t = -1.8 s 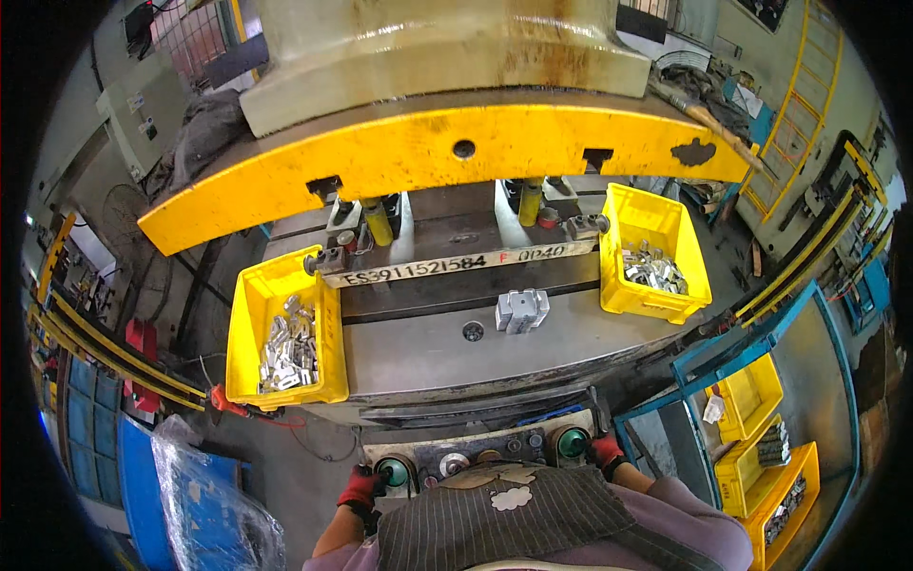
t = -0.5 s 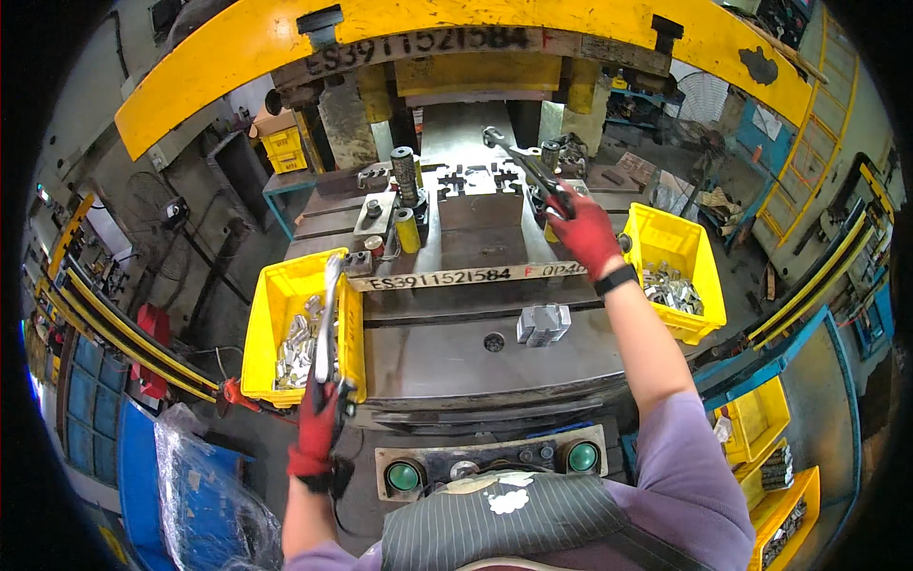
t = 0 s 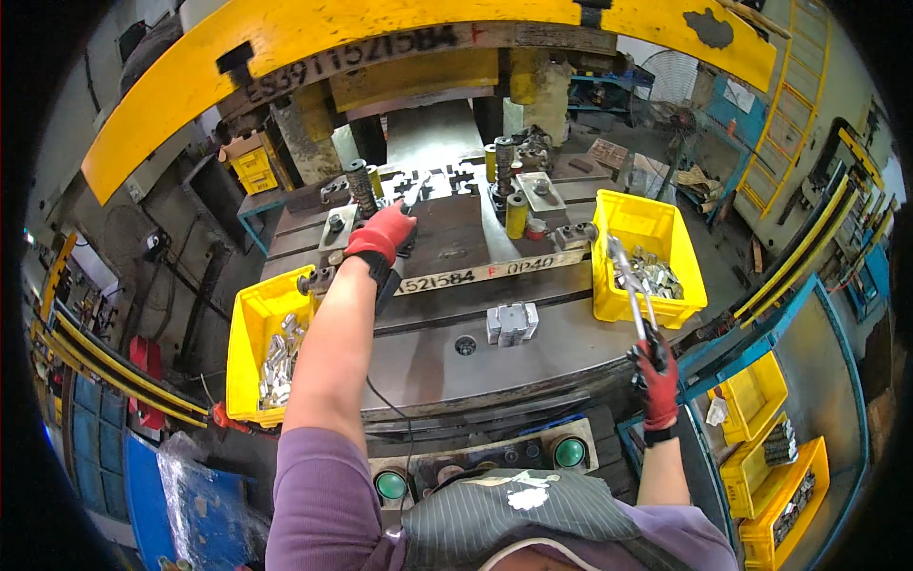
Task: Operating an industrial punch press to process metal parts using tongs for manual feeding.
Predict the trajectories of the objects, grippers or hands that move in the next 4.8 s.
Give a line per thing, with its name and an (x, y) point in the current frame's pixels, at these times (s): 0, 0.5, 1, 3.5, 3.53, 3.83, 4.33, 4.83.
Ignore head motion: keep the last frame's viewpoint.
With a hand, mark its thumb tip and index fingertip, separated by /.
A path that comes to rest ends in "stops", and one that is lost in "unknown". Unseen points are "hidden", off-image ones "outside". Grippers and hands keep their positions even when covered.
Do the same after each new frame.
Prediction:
steel tongs with dark handles: (405, 223) (357, 259) (268, 423) (315, 494) (325, 497) (370, 486) (365, 482) (373, 485)
steel tongs with red and black handles: (639, 307) (681, 300) (663, 283) (604, 396) (617, 404) (599, 421) (596, 423) (600, 428)
left hand: (410, 218)/(399, 199) (348, 318)/(345, 294) (286, 460)/(277, 454) (331, 499)/(329, 495) (343, 499)/(342, 496) (391, 488)/(383, 485) stops
right hand: (637, 355)/(647, 331) (669, 343)/(682, 326) (651, 337)/(659, 319) (593, 417)/(604, 403) (604, 434)/(614, 424) (587, 451)/(593, 444) (578, 454)/(589, 448) (581, 457)/(588, 449)

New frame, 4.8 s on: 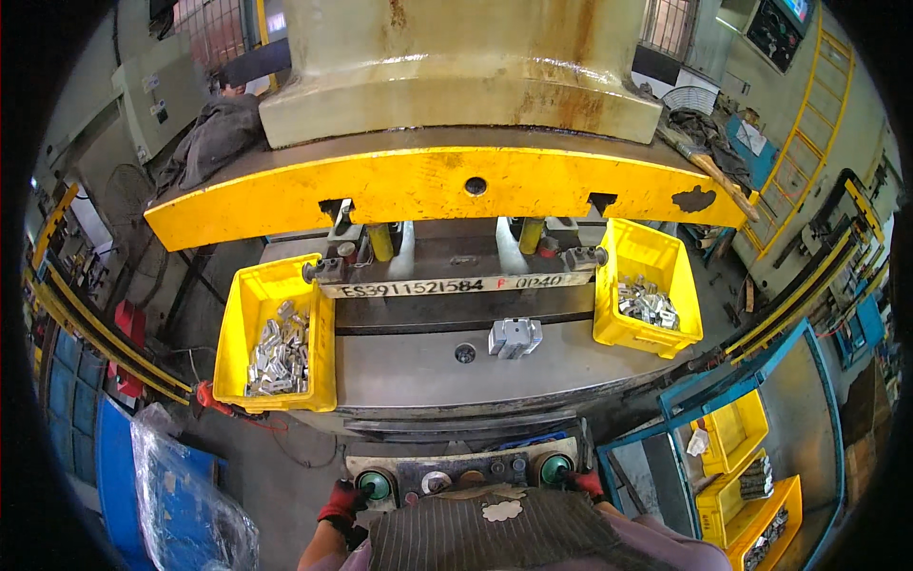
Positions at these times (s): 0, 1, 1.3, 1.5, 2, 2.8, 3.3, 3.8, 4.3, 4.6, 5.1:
steel tongs with dark handles: (352, 482) (255, 424) (357, 294) (427, 210) (428, 197) (252, 414) (292, 379) (315, 387) (302, 399) (326, 393) (328, 394)
steel tongs with red and black handles: (586, 450) (483, 200) (535, 210) (574, 280) (682, 321) (628, 301) (549, 372) (500, 224) (479, 202) (486, 206) (488, 204)
stamped metal blank: hidden (517, 333) (517, 333) (517, 333) (517, 333) (517, 333) (509, 332) (467, 186) (443, 188) (449, 190) (450, 187)
left hand: (371, 491)/(362, 487) (284, 457)/(280, 448) (360, 340)/(349, 307) (423, 238)/(416, 213) (405, 234)/(406, 217) (276, 439)/(275, 433) (312, 425)/(309, 417) (325, 436)/(310, 412) (322, 444)/(311, 425) (339, 436)/(326, 414) (341, 430)/(333, 415)
right hand: (565, 476)/(572, 469) (496, 227)/(505, 211) (545, 267)/(553, 242) (579, 345)/(586, 325) (662, 367)/(675, 355) (618, 360)/(625, 343) (565, 423)/(575, 395) (512, 270)/(522, 242) (489, 231)/(501, 219) (490, 234)/(502, 221) (494, 237)/(507, 225)

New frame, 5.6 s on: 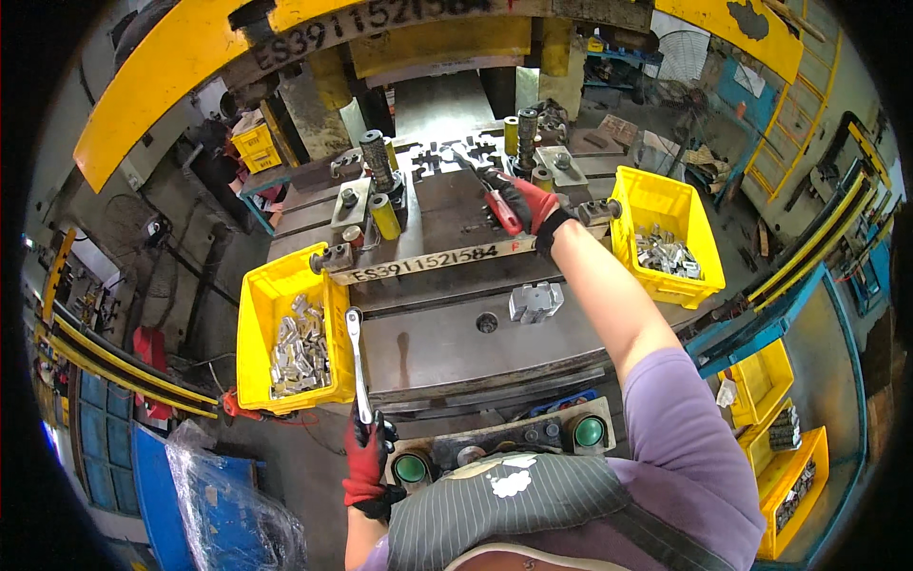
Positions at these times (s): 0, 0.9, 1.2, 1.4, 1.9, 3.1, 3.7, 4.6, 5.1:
steel tongs with dark handles: (361, 380) (377, 488) (387, 475) (388, 472) hidden (295, 406) (422, 179) (288, 407) (327, 366)
steel tongs with red and black handles: (479, 183) (643, 407) (620, 412) (624, 407) (621, 403) (492, 143) (647, 287) (679, 262) (576, 333)
small cut metal bracket: hidden hidden hidden hidden hidden (453, 112) (621, 231) hidden hidden
small cut metal bracket: hidden hidden hidden hidden hidden (435, 158) (432, 158) (265, 354) hidden
left hand: (376, 416)/(366, 400) (379, 484)/(379, 482) (409, 470)/(393, 465) (412, 468)/(394, 462) (409, 466)/(395, 462) (326, 436)/(309, 423) (448, 189)/(437, 176) (302, 438)/(296, 429) (349, 415)/(339, 398)
right hand: (495, 176)/(492, 184) (628, 427)/(631, 420) (608, 428)/(607, 423) (608, 425)/(605, 422) (603, 431)/(602, 431) (521, 190)/(523, 162) (654, 351)/(667, 322) (661, 326)/(674, 305) (592, 391)/(600, 362)

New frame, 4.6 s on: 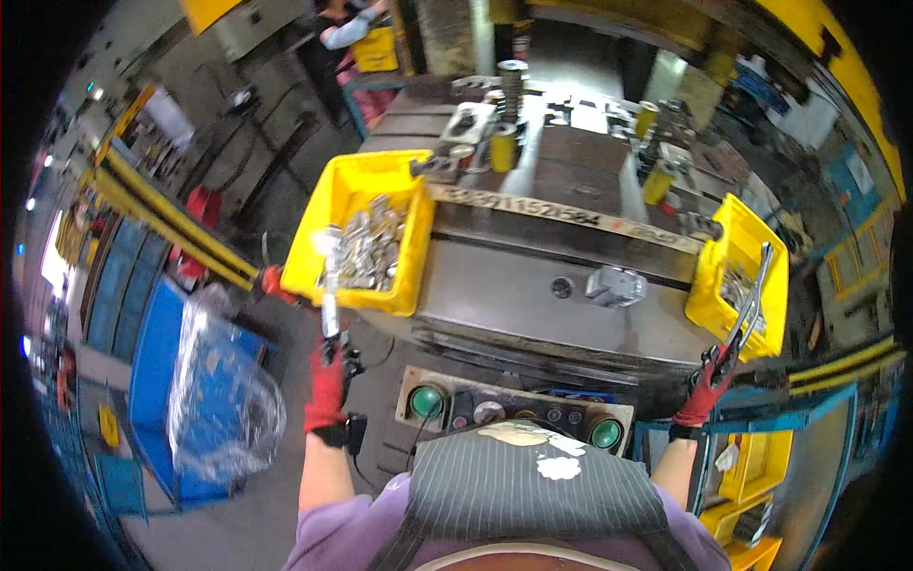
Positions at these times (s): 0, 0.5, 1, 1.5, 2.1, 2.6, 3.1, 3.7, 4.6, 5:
steel tongs with dark handles: (330, 303) (387, 275) (421, 282) (399, 305) (349, 294) (373, 405) (394, 396) (395, 397) (305, 311) (475, 196)
steel tongs with red and black handles: (749, 307) (638, 332) (649, 216) (597, 141) (608, 157) (646, 435) (636, 416) (637, 414) (615, 135) (626, 145)
stamped metal blank: (616, 285) (612, 282) (614, 146) (562, 114) (570, 114) (580, 117) (580, 117) hidden hidden hidden
left hand: (333, 338)/(329, 328) (391, 331)/(386, 310) (421, 337)/(413, 309) (406, 348)/(403, 337) (362, 341)/(357, 329) (386, 408)/(381, 394) (421, 405)/(404, 391) (421, 403)/(414, 399) (320, 351)/(318, 340) (455, 248)/(452, 217)
right hand: (710, 360)/(728, 346) (631, 394)/(648, 369) (644, 281)/(662, 250) (602, 178)/(613, 169) (623, 188)/(610, 190) (626, 447)/(633, 443) (608, 439)/(618, 429) (609, 440)/(622, 433) (618, 172)/(628, 151) (627, 174)/(627, 164)

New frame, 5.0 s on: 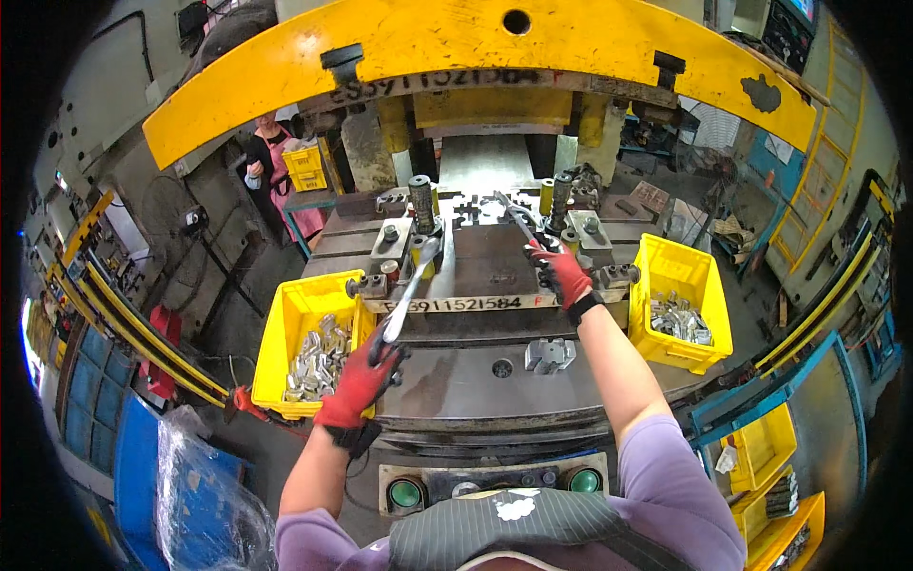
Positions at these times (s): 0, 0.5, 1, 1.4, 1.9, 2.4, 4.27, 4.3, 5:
steel tongs with dark handles: (401, 305) (466, 228) (418, 263) (281, 388) (302, 400) (361, 391) (369, 508) (373, 508) (374, 491)
steel tongs with red and black handles: (525, 226) (608, 282) (694, 369) (687, 341) (611, 358) (579, 336) (627, 456) (623, 456) (607, 450)
stamped metal blank: (549, 354) (549, 354) (549, 354) (549, 354) (549, 354) (539, 281) (485, 206) stops
left hand: (392, 354)/(385, 328) (464, 253)/(454, 238) (407, 313)/(409, 298) (307, 435)/(312, 430) (327, 441)/(323, 431) (371, 438)/(360, 419) (379, 507)/(373, 502) (386, 509)/(380, 502) (401, 500)/(389, 494)
right hand: (531, 251)/(530, 242) (607, 325)/(607, 309) (675, 396)/(687, 383) (669, 387)/(676, 376) (610, 416)/(622, 395) (589, 398)/(598, 374) (618, 484)/(621, 474) (612, 485)/(620, 472) (594, 479)/(605, 467)

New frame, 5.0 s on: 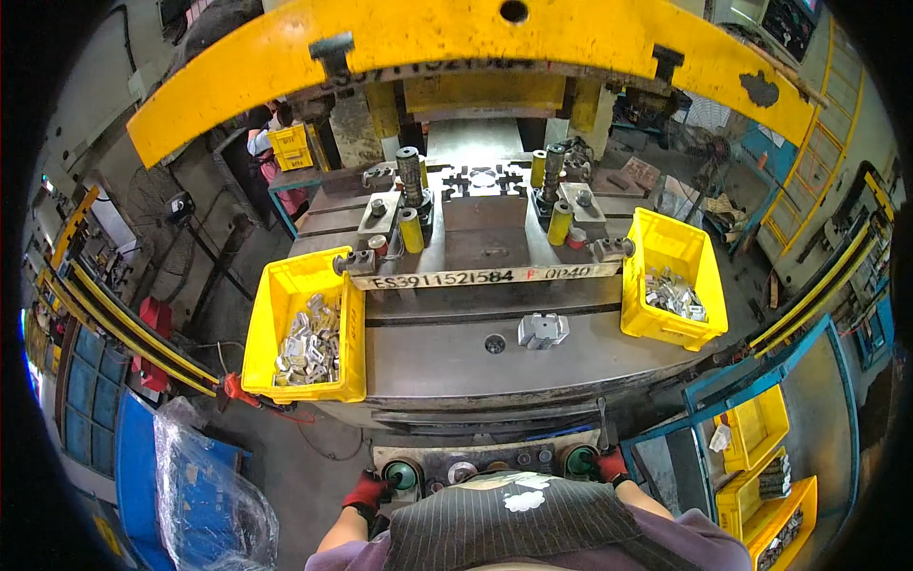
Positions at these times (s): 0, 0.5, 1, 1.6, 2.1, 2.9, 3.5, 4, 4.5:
steel tongs with dark handles: (371, 471) (370, 475) (306, 493) (302, 400) (463, 197) (344, 316) (292, 385) (358, 368) (348, 379)
steel tongs with red and black handles: (603, 428) (603, 430) (594, 338) (501, 181) (615, 298) (700, 321) (612, 322) (584, 338) (511, 198)
stamped metal blank: (542, 328) (542, 328) (542, 328) (542, 328) (542, 328) (542, 328) (542, 328) (550, 284) (479, 178)
small cut metal bracket: hidden hidden (497, 182) (471, 157) (593, 247) hidden hidden hidden hidden
small cut metal bracket: hidden hidden (473, 183) (473, 183) (473, 183) (356, 248) hidden hidden hidden
left hand: (398, 480)/(386, 474) (397, 481)/(388, 482) (325, 489)/(324, 487) (327, 434)/(324, 425) (463, 220)/(457, 206) (346, 362)/(347, 353) (306, 422)/(310, 417) (365, 412)/(362, 400) (358, 423)/(350, 409)
right hand: (590, 458)/(601, 446) (588, 456)/(601, 446) (591, 390)/(608, 364) (522, 222)/(532, 201) (612, 366)/(624, 337) (679, 360)/(693, 348) (607, 381)/(618, 358) (587, 395)/(601, 362) (516, 229)/(527, 214)

